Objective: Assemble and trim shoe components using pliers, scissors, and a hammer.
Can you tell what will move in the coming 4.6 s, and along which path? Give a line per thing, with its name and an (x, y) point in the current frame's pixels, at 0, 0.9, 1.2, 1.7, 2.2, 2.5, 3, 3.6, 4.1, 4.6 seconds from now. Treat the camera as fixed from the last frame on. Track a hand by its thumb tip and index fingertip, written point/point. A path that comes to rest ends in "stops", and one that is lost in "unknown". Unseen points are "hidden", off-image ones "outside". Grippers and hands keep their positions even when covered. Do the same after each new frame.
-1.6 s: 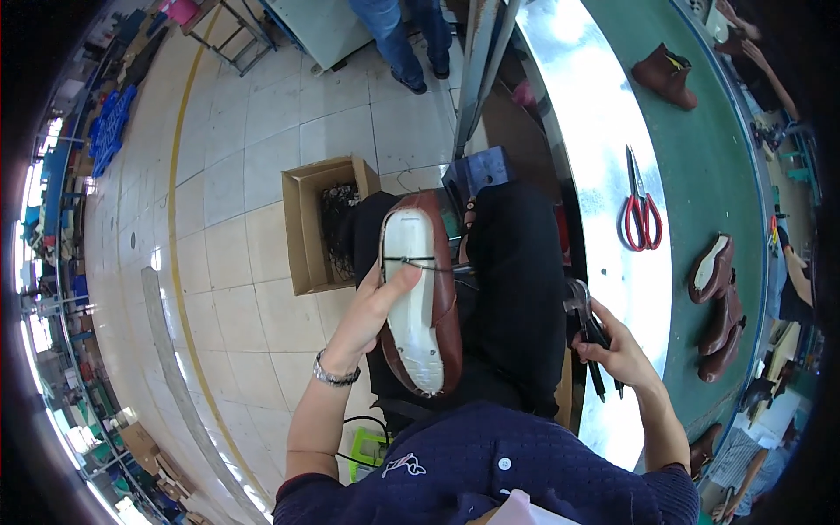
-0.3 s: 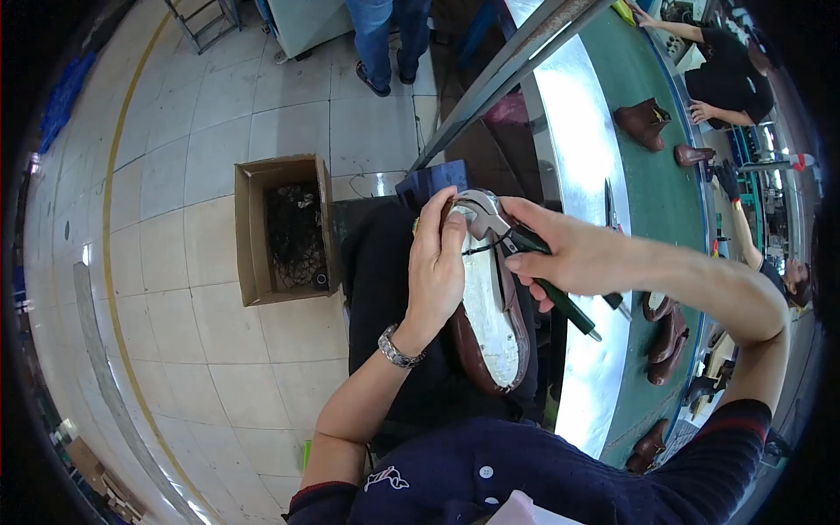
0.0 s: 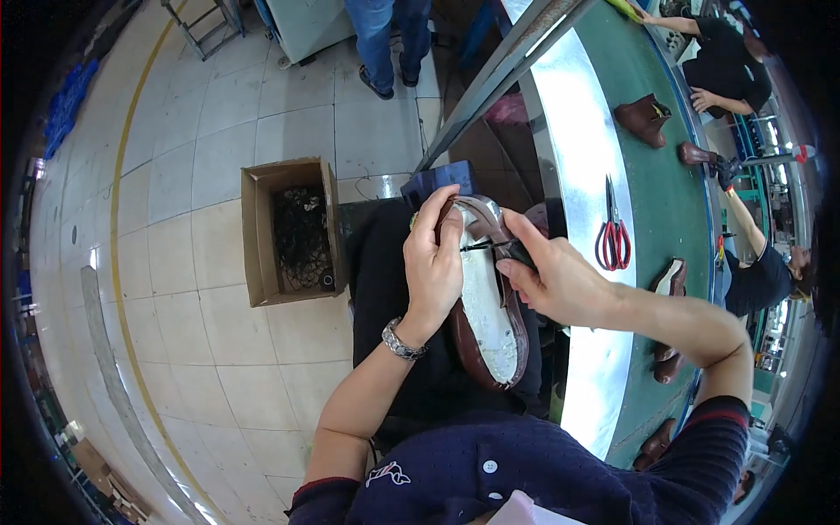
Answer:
brown leather boot with white insole: (488, 299) (484, 300) (478, 303) (479, 301) (471, 304) (484, 307) (484, 307) (484, 307) (464, 303) (476, 303)
green-handled lasting pliers: (509, 245) (530, 248) (567, 182) (513, 243) (617, 277) (612, 337) (603, 337) stops
red-handled scissors: (612, 231) (612, 231) (612, 231) (612, 231) (612, 231) (612, 231) (611, 234) (553, 376) (528, 351) (593, 345)
black tie band: (478, 245) (471, 252) (468, 253) (465, 252) (464, 252) (475, 255) (475, 255) (475, 255) (456, 242) (468, 233)
left hand: (455, 212)/(456, 192) (440, 241)/(452, 217) (430, 253)/(445, 223) (437, 241)/(448, 218) (437, 239)/(422, 205) (475, 277)/(484, 244) outside outside (476, 313)/(405, 258) (455, 246)/(455, 229)
right hand: (506, 268)/(499, 222) (532, 270)/(515, 210) (531, 234)/(527, 147) (516, 253)/(491, 187) (562, 282)/(588, 216) (588, 350)/(603, 324) (610, 253)/(621, 245) (601, 396)/(522, 370) (539, 332)/(516, 372) (574, 352)/(570, 354)

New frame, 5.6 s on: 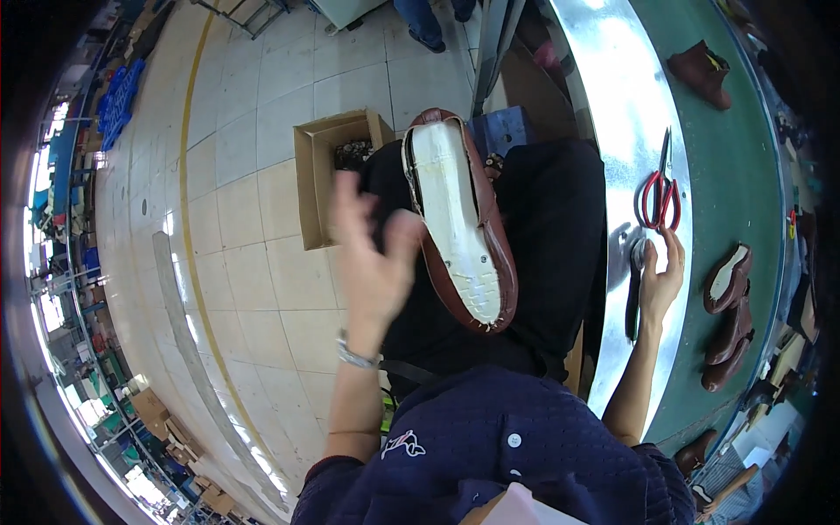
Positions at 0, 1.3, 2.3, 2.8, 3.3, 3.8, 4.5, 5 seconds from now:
brown leather boot with white insole: (458, 220) (525, 126) (528, 122) (521, 122) (519, 121) (513, 122) stops
green-handled lasting pliers: (637, 282) (650, 256) (605, 116) (584, 62) (587, 67) (550, 78) (520, 89) (486, 101)
left hand: (414, 221)/(347, 182) (533, 78)/(512, 85) (533, 156)/(524, 98) (535, 152)/(522, 97) (534, 151)/(523, 102) (530, 148)/(525, 114) (493, 156)/(490, 109) (475, 166)/(460, 110)
right hand: (653, 244)/(664, 228) (625, 266)/(631, 223) (596, 147)/(580, 106) (575, 107)/(575, 58) (578, 117)/(571, 59) (571, 128)/(551, 63) (546, 140)/(527, 69) (528, 145)/(505, 75)

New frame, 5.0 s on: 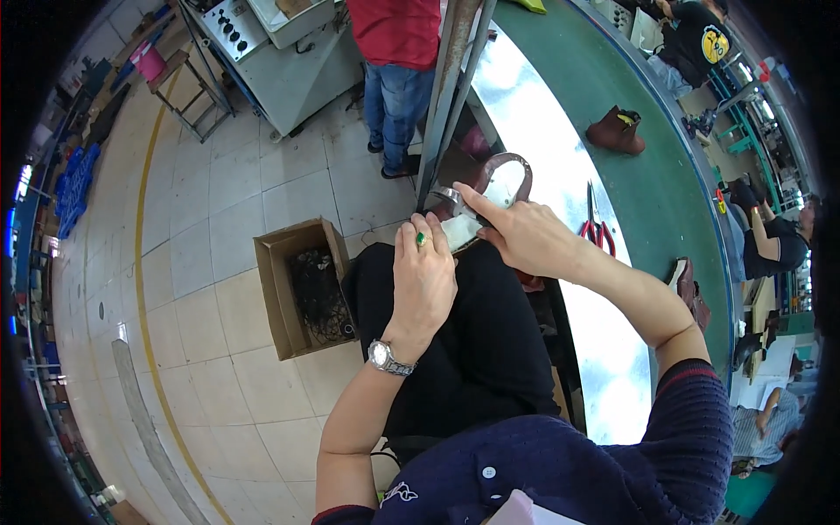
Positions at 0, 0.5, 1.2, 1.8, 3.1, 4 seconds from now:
brown leather boot with white insole: (470, 217) (480, 212) (408, 305) (438, 306) (435, 311) (433, 304)
green-handled lasting pliers: (465, 210) (458, 218) (486, 306) (462, 326) (436, 268) (471, 323)
left hand: (445, 259)/(429, 215) (446, 259)/(435, 219) (384, 300)/(371, 292) (416, 326)/(419, 297) (430, 291)/(425, 263) (392, 322)/(428, 303)
right hand: (487, 233)/(463, 180) (473, 244)/(460, 193) (490, 325)/(465, 276) (484, 347)/(441, 304) (453, 285)/(404, 251) (498, 328)/(430, 344)

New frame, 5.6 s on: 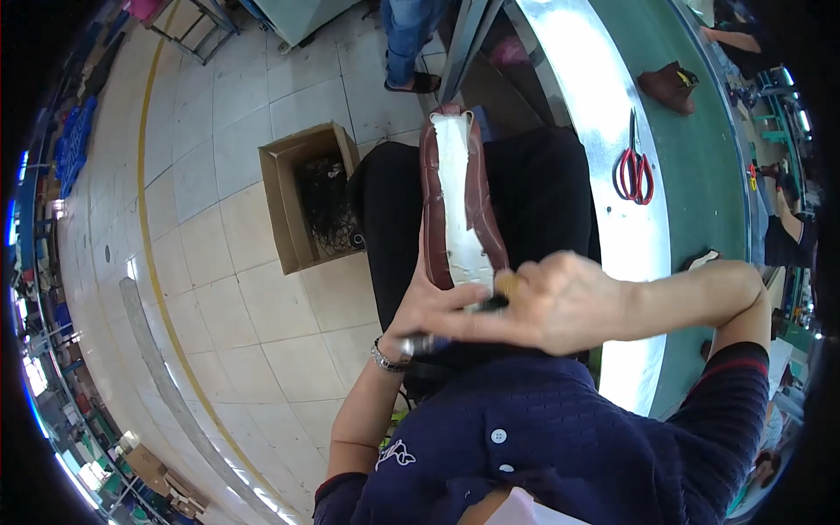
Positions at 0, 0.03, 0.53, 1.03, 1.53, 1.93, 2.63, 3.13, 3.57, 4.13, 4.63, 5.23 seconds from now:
brown leather boot with white insole: (461, 213) (465, 212) (470, 222) (484, 204) (508, 274) (507, 276) (498, 240) (504, 252) (502, 237) (512, 246) stops
green-handled lasting pliers: (479, 310) (477, 316) (499, 210) (605, 252) (572, 312) (560, 301) (560, 284) (563, 273) (559, 272) (571, 296) (576, 303) (577, 291)
left hand: (481, 289)/(455, 226) (488, 293)/(457, 220) (453, 222)/(444, 184) (505, 287)/(442, 179) (514, 248)/(504, 222) (507, 220)/(508, 225) (486, 187)/(501, 193) (488, 200)/(498, 219) (487, 181)/(497, 199) (501, 189)/(505, 215) (501, 198)/(503, 221) (506, 192)/(509, 214)
right hand: (506, 300)/(434, 297) (501, 318)/(430, 325) (510, 248)/(477, 188) (586, 266)/(582, 258) (542, 306)/(548, 337) (534, 314)/(566, 325) (539, 261)/(557, 309) (536, 281)/(583, 298) (530, 266)/(563, 312) (540, 290)/(570, 329) (548, 285)/(563, 330) (541, 275)/(572, 322)

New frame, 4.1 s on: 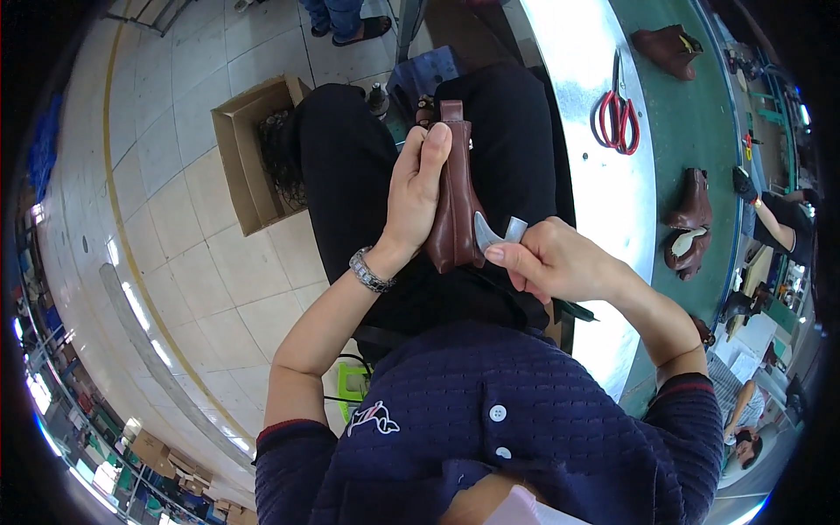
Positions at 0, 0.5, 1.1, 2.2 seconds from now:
green-handled lasting pliers: (522, 260) (530, 268) (529, 254) (607, 207)
left hand: (437, 127)/(448, 158) (436, 137)/(444, 165) (443, 130)/(451, 157) (421, 142)/(444, 133)
right hand: (488, 249)/(530, 294) (499, 242)/(522, 294) (488, 230)/(531, 286) (493, 156)/(488, 112)

